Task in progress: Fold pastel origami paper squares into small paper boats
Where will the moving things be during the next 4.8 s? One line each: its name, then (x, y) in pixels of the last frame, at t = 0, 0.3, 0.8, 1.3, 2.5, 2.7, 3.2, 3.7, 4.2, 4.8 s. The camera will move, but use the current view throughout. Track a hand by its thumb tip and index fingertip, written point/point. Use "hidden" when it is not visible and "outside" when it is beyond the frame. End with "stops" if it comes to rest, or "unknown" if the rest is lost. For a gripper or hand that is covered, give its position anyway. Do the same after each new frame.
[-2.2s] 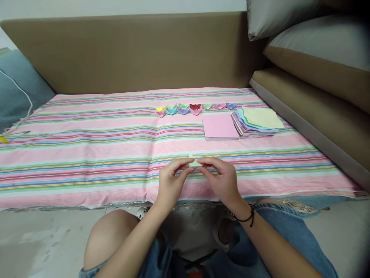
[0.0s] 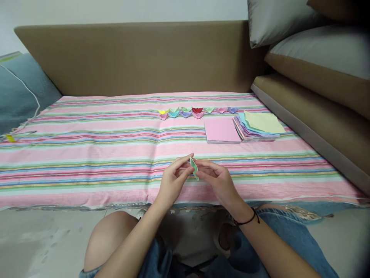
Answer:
light green origami paper: (194, 168) (197, 172) (197, 166) (197, 165) (198, 172) (195, 175) (191, 174) (198, 172) (200, 174) (200, 176)
left hand: (194, 168)/(195, 155) (195, 171)/(199, 163) (192, 168)/(197, 164) (197, 172)/(194, 163) (200, 173)/(198, 168) (198, 170)/(196, 174) (199, 173)/(196, 177) stops
right hand: (196, 173)/(196, 162) (199, 169)/(198, 164) (202, 171)/(200, 164) (199, 173)/(200, 167) (201, 173)/(200, 175) (198, 176)/(198, 176) (195, 180)/(198, 184) (198, 175)/(200, 178) (203, 170)/(201, 174) (203, 169)/(201, 174)

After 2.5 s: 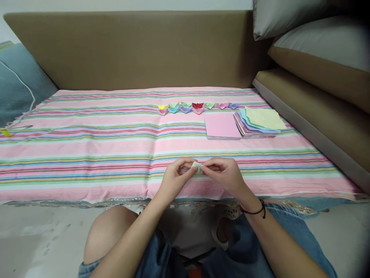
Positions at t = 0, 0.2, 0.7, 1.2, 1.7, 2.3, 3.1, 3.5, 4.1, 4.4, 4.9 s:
light green origami paper: (197, 167) (195, 170) (191, 169) (197, 168) (200, 169) (200, 172) (195, 170) stops
left hand: (200, 168)/(198, 163) (198, 166)/(195, 169) (199, 168)/(196, 172) (197, 166)/(196, 171) (199, 168)/(199, 170) (200, 167)/(199, 171) (195, 170)/(196, 170) (195, 173)/(196, 174) (195, 174)/(195, 175) (191, 172)/(190, 174) (189, 173)/(190, 171)
right hand: (200, 169)/(200, 170) (197, 171)/(197, 171) (195, 176)/(198, 180) (198, 170)/(199, 173) (202, 165)/(201, 169) (202, 165)/(200, 169) (198, 170)/(197, 171) (198, 171)/(196, 174) (199, 172)/(197, 176) (201, 172)/(199, 174) (206, 168)/(206, 171)

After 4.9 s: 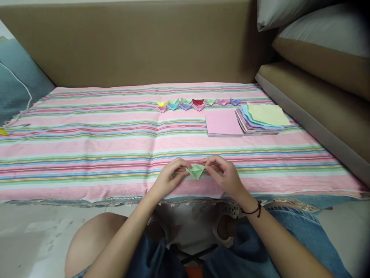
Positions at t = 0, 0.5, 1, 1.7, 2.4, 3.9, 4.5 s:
left hand: (189, 171)/(190, 169) (192, 177)/(189, 180) (190, 176)/(196, 168) (190, 179)/(193, 168) (189, 180)/(192, 172) (195, 180)/(194, 177) (196, 174)/(191, 171)
right hand: (206, 166)/(206, 169) (205, 173)/(195, 173) (197, 176)/(191, 172) (196, 172)/(191, 172) (198, 174)/(197, 178) (201, 180)/(197, 177) (200, 174)/(202, 174)

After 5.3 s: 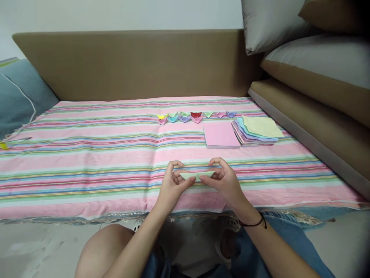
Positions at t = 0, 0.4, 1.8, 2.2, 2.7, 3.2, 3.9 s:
left hand: (198, 177)/(185, 170) (200, 179)/(185, 168) (189, 177)/(190, 173) (192, 183)/(195, 178) (193, 181)/(194, 182) (198, 179)/(201, 179) (196, 182)/(199, 181)
right hand: (201, 177)/(211, 167) (200, 178)/(210, 167) (208, 177)/(209, 174) (206, 180)/(201, 178) stops

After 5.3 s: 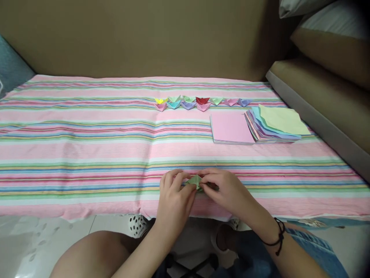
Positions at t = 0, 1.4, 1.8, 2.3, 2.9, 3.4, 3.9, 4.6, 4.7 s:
light green origami paper: (195, 182) (205, 185) (205, 184) (200, 189) (199, 186) (199, 186) (200, 183) stops
left hand: (195, 188)/(200, 187) (198, 184)/(202, 185) (200, 185)/(205, 185) (200, 182)/(203, 180) (192, 183)/(202, 179) (194, 181)/(201, 179) (194, 187)/(201, 178) (195, 194)/(200, 185) (196, 194)/(199, 186)
right hand: (203, 183)/(198, 190) (204, 189)/(199, 172) (205, 187)/(195, 170) (204, 184)/(198, 166) (206, 185)/(205, 163) (204, 185)/(203, 162) (210, 182)/(203, 172) (206, 180)/(202, 186) (207, 181)/(203, 187)

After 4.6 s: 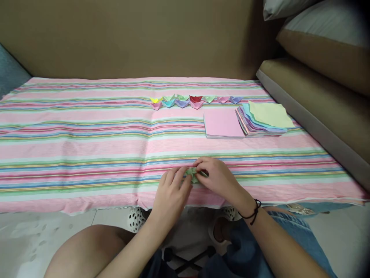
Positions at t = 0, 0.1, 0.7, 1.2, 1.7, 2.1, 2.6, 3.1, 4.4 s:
light green origami paper: (193, 175) (194, 174) (193, 174) (193, 174) (193, 173) (193, 173) (189, 169) (187, 169) (184, 163)
left hand: (189, 184)/(193, 177) (190, 184)/(193, 177) (190, 183)/(192, 177) (191, 185)/(195, 177) (191, 185)/(195, 177) (190, 185)/(195, 178) (190, 175)/(188, 170) (189, 174)/(187, 172) (184, 168)/(180, 165)
right hand: (198, 172)/(195, 178) (199, 173)/(196, 179) (197, 173)/(193, 177) (197, 174)/(193, 177) (197, 173)/(193, 178) (197, 174)/(193, 177) (191, 171)/(189, 172) (190, 173)/(188, 175) (194, 170)/(197, 165)

